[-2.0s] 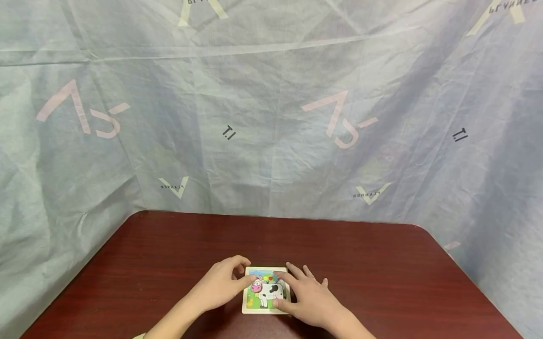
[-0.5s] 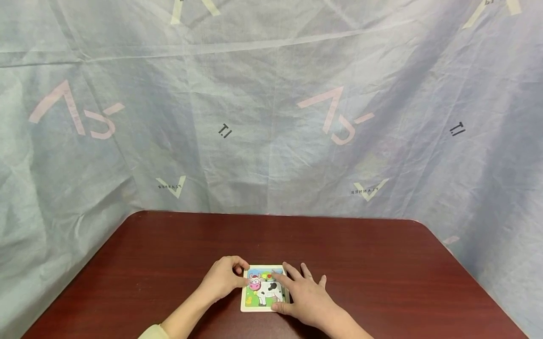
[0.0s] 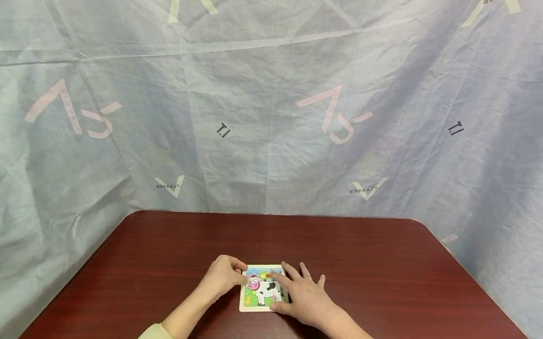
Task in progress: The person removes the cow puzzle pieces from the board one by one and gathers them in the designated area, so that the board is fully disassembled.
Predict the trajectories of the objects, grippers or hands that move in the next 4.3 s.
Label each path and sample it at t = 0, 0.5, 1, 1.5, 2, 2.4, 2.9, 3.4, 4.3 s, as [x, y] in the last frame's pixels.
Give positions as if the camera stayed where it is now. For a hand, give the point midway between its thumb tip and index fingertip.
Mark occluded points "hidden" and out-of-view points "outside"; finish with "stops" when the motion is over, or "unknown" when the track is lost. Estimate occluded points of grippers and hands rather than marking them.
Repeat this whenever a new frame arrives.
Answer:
blue corner puzzle piece with cow's head top: [252, 273] [252, 273] [252, 273] [252, 273] [252, 273] [253, 272] [254, 272] [248, 266] [212, 266]
left hand: [250, 276] [253, 272] [251, 272] [250, 272] [250, 271] [251, 271] [256, 270] [248, 265] [212, 263]

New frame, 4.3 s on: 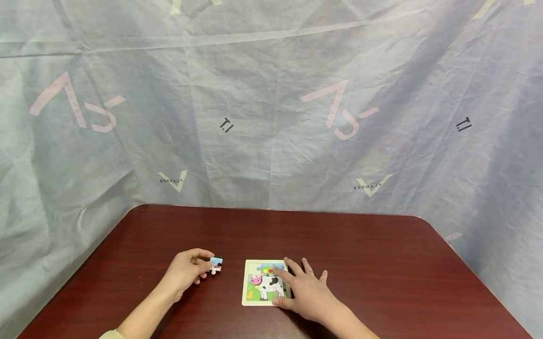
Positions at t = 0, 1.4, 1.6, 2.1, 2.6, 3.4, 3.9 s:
blue corner puzzle piece with cow's head top: [216, 264] [191, 269] stops
left hand: [215, 261] [190, 264] [190, 263] [202, 258] [232, 260] [261, 270] [266, 272]

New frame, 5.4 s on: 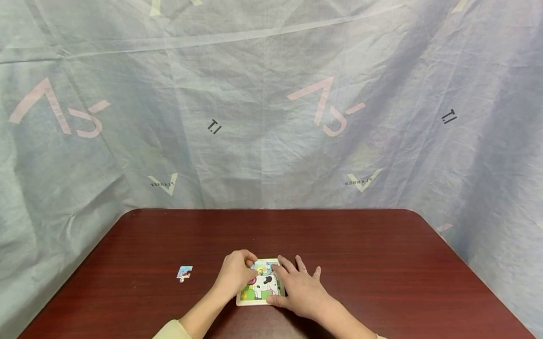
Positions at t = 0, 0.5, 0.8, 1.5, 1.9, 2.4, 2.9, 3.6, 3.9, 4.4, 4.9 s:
puzzle piece with sky and yellow-green scenery: [261, 266] [261, 266] [261, 266] [244, 265] [230, 265] [216, 267] [208, 268] stops
left hand: [260, 268] [258, 266] [257, 264] [241, 261] [228, 262] [215, 263] [206, 264] [202, 268] [204, 266] [220, 261] [239, 261]

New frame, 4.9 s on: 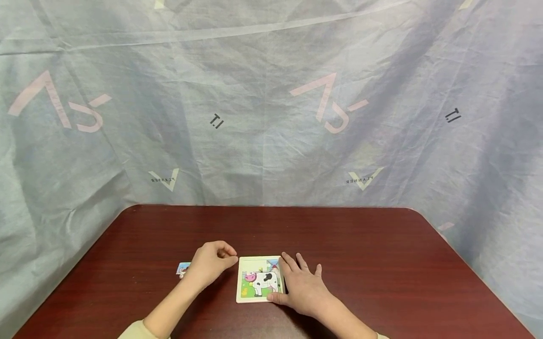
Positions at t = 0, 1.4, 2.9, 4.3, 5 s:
blue corner puzzle piece with windmill: [272, 265] [272, 265] [273, 263] [263, 260] [238, 262]
left hand: [239, 259] [270, 266] [273, 262] [263, 260] [237, 262]

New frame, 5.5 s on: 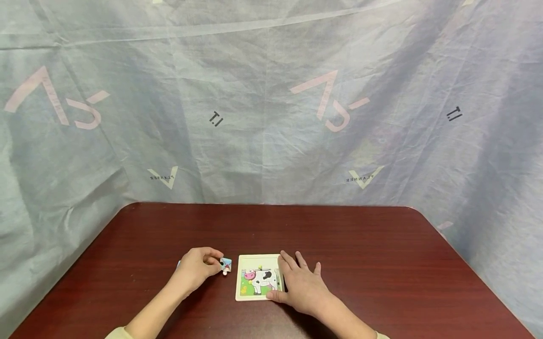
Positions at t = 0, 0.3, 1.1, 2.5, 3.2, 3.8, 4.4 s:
puzzle piece with pink cow snout: [249, 275] [249, 275] [249, 275] [249, 274] [248, 274] [243, 273] [221, 273]
left hand: [224, 263] [222, 264] [228, 261] [247, 275] [247, 271] [242, 268] [219, 269]

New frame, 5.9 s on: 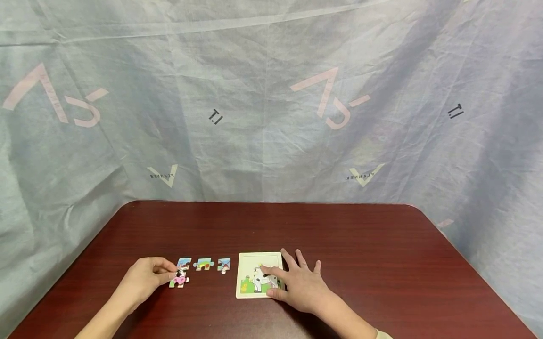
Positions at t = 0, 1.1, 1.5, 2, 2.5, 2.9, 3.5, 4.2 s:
left hand: [179, 274] [192, 266] [211, 261] [237, 260] [255, 265] [263, 271] [263, 273] [264, 266]

